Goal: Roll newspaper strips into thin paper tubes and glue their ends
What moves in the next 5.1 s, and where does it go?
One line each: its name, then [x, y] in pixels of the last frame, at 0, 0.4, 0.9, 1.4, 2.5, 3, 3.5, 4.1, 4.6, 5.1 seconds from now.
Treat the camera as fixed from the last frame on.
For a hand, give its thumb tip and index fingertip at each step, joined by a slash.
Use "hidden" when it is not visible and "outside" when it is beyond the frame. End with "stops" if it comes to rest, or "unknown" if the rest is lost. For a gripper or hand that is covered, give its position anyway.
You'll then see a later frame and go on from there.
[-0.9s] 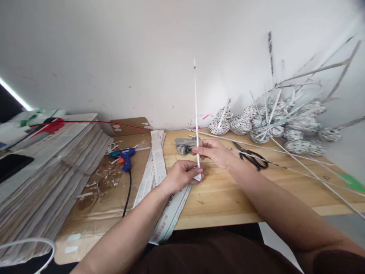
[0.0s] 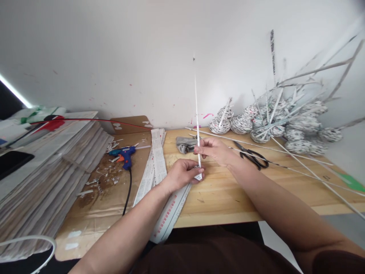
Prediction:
newspaper strip partly rolled into a thin white tube: [198, 137] [199, 136] [199, 132] [206, 134] [211, 161] [198, 168] [201, 165] [204, 158] [207, 154] [218, 157]
left hand: [206, 170]/[206, 174] [206, 170]/[205, 175] [206, 170]/[206, 174] [209, 182]/[210, 185] [197, 251]/[199, 248] [198, 265]/[201, 251] [197, 270]/[199, 257] [196, 267]/[198, 256] [195, 267]/[198, 256] [196, 269]/[195, 258]
right hand: [195, 149]/[198, 151] [197, 147]/[195, 149] [195, 150]/[198, 152] [209, 130]/[198, 136] [212, 166]/[203, 170] [193, 184]/[190, 185] [192, 190]/[195, 189] [196, 191]/[200, 191] [194, 209]/[190, 199] [196, 216]/[201, 208]

